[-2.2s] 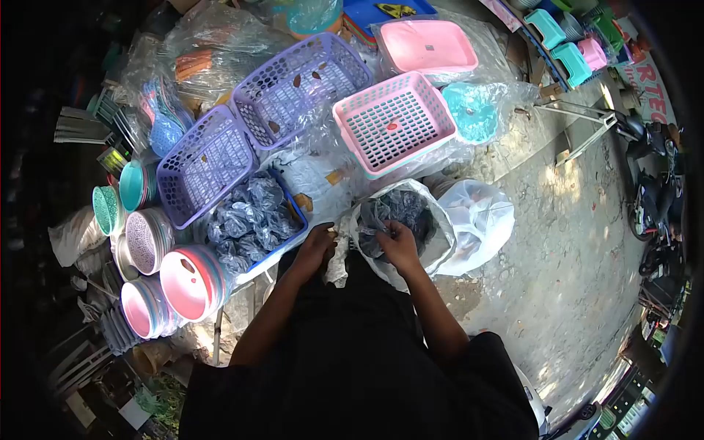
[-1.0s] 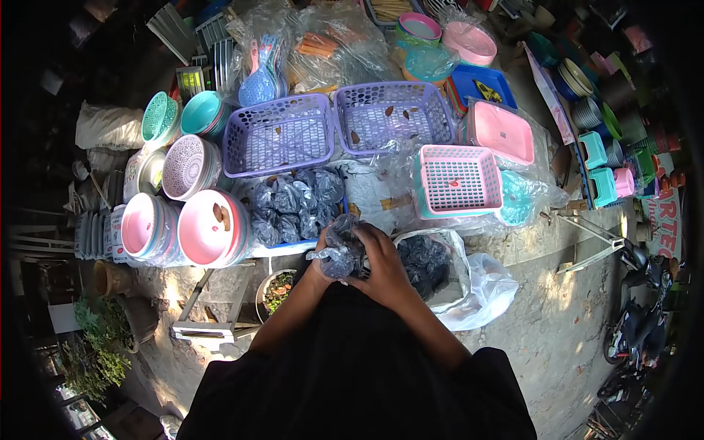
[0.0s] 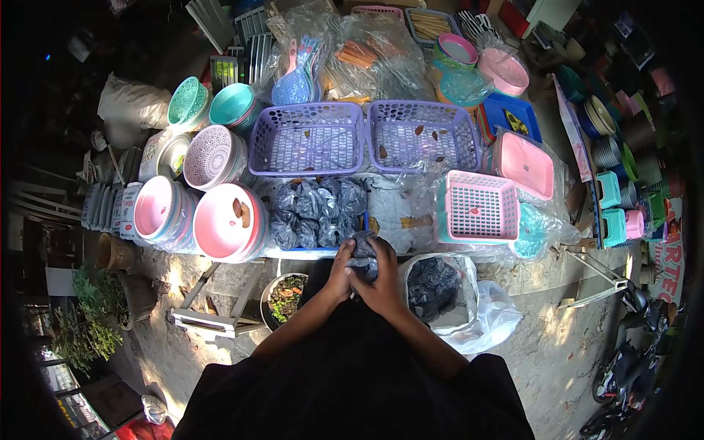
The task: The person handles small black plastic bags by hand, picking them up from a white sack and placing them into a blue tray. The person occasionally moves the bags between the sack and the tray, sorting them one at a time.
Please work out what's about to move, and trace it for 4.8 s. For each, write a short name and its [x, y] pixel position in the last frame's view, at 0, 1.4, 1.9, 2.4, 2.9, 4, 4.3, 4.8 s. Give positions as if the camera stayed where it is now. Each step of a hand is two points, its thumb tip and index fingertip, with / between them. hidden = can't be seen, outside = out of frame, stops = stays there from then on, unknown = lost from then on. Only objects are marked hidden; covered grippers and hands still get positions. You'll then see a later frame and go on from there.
small black plastic bag bundle: [362, 257] [428, 264] [349, 234] [306, 231] [308, 227] hidden hidden hidden
left hand: [347, 243]/[362, 240] [338, 239]/[359, 235] [343, 251]/[339, 250] [310, 247]/[297, 248] [310, 248]/[308, 251] [380, 258]/[377, 260] [381, 261]/[378, 260] [397, 254]/[396, 250]
right hand: [350, 272]/[374, 238] [448, 245]/[428, 242] [344, 230]/[357, 219] [309, 243]/[303, 215] [311, 226]/[299, 210] [430, 284]/[437, 275] [425, 274]/[427, 266] [434, 288]/[443, 282]

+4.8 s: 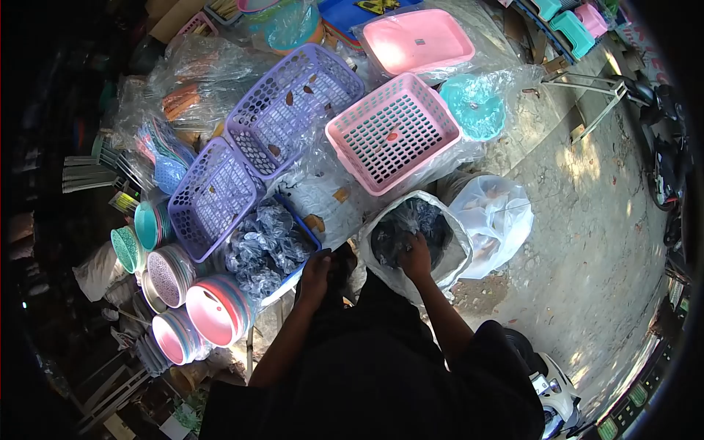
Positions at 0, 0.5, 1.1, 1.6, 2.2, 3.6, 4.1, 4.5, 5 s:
small black plastic bag bundle: [409, 229] [360, 243] [253, 297] [261, 302] [318, 294] [277, 263] [277, 258] [275, 259] hidden
left hand: [327, 259]/[329, 251] [308, 261]/[312, 250] [234, 266]/[258, 256] [241, 268]/[269, 259] [251, 289]/[288, 259] [279, 277]/[285, 273] [283, 269]/[288, 267] [284, 279]/[301, 277] [343, 262]/[345, 263]
right hand: [401, 251]/[408, 236] [361, 278]/[364, 253] [261, 362]/[243, 345] [266, 361]/[251, 345] [309, 282]/[322, 240] [273, 269]/[274, 255] [276, 268]/[262, 256] [337, 279]/[330, 261] [419, 260]/[425, 251]

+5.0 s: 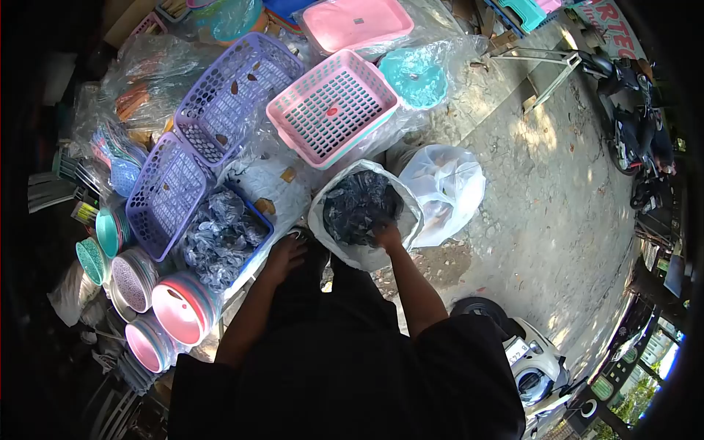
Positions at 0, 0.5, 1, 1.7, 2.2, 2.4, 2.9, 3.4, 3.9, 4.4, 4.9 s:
small black plastic bag bundle: hidden hidden [355, 200] [331, 253] [299, 257] [287, 254] [272, 244] [316, 220] [358, 212] [260, 227] [245, 232]
left hand: [293, 238]/[297, 239] [284, 257]/[287, 256] [280, 271]/[283, 267] [279, 223]/[292, 217] [271, 220]/[303, 227] [258, 212]/[295, 215] [250, 205]/[278, 208] [239, 221]/[291, 206] [214, 215]/[258, 199] [237, 239]/[256, 235] [243, 245]/[248, 242]
right hand: [371, 230]/[377, 222] [369, 189]/[382, 181] [355, 205]/[361, 196] [347, 276]/[338, 256] [302, 300]/[294, 267] [283, 307]/[276, 274] [245, 292]/[237, 258] [325, 205]/[320, 191] [373, 205]/[351, 192] [254, 239]/[258, 225] [245, 248]/[231, 229]

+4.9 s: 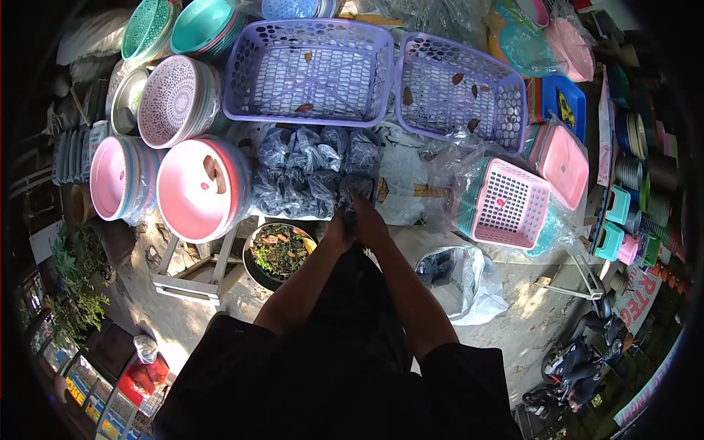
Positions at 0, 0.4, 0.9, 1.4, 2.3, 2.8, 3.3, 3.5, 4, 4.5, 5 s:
small black plastic bag bundle: hidden hidden hidden hidden [438, 265] [487, 323] [506, 336] [508, 339] [496, 355] [497, 369] [507, 365]
left hand: [340, 204]/[351, 211] [339, 204]/[353, 207] [399, 253]/[392, 249] [402, 281]/[391, 266] [399, 271]/[395, 254] [482, 282]/[480, 281] [512, 272]/[519, 289] [516, 278]/[519, 293] [503, 313]/[500, 321] [502, 325]/[498, 328] [511, 370]/[509, 357]
right hand: [350, 217]/[355, 189] [367, 239]/[377, 213] [425, 300]/[432, 296] [423, 249]/[433, 242] [425, 268]/[432, 261] [470, 339]/[484, 334] [479, 362]/[507, 355] [482, 364]/[508, 356] [480, 360]/[503, 353] [485, 376]/[514, 372] [506, 367]/[513, 349]

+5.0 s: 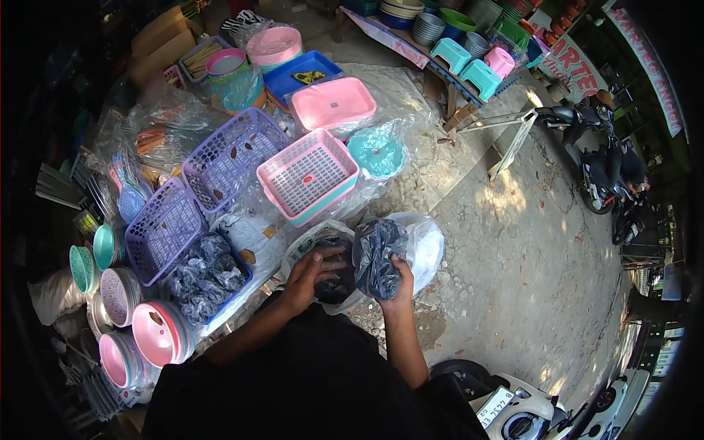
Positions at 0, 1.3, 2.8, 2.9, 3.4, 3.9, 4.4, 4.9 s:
small black plastic bag bundle: [378, 257] [174, 277] [164, 279] [165, 280] [166, 278] hidden hidden hidden
left hand: [318, 255]/[339, 249] [181, 285]/[196, 274] [186, 290]/[165, 279] [185, 290]/[165, 279] [176, 282]/[155, 275] [189, 283]/[173, 276] [267, 301]/[263, 286] [276, 299]/[273, 292]
right hand: [391, 259]/[389, 240] [181, 291]/[174, 281] [177, 284]/[170, 283] [176, 284]/[170, 282] [220, 282]/[210, 267] [292, 276]/[295, 265] [332, 280]/[338, 280] [323, 248]/[329, 236]

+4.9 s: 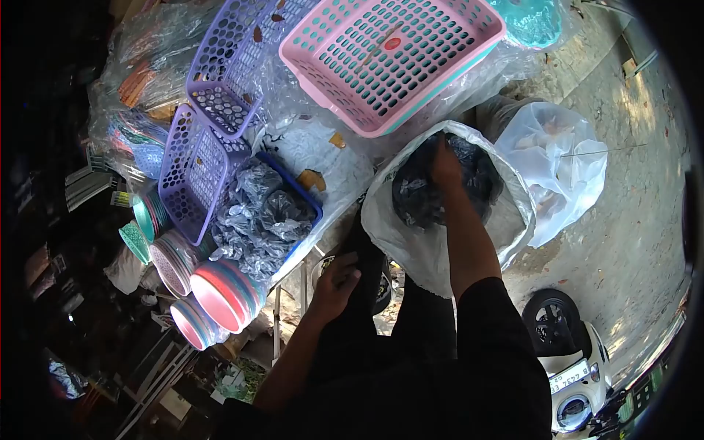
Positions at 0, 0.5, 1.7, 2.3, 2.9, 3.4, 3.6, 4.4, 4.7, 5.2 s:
small black plastic bag bundle: hidden [419, 182] [280, 384] [295, 393] [510, 325] [550, 341] [547, 334] [224, 260] [202, 243] [216, 232]
left hand: [356, 274]/[351, 256] [338, 279]/[331, 258] [225, 297]/[267, 309] [242, 305]/[294, 320] [391, 427]/[453, 353] [366, 387]/[419, 340] [367, 366]/[408, 334] [235, 269]/[257, 248] [219, 267]/[233, 249] [225, 249]/[239, 240]
right hand: [431, 154]/[441, 133] [429, 193]/[432, 171] outside outside [561, 305]/[507, 291] [592, 315]/[556, 320] [592, 304]/[555, 308] [216, 281]/[215, 262] [203, 258]/[201, 242] [220, 240]/[204, 234]

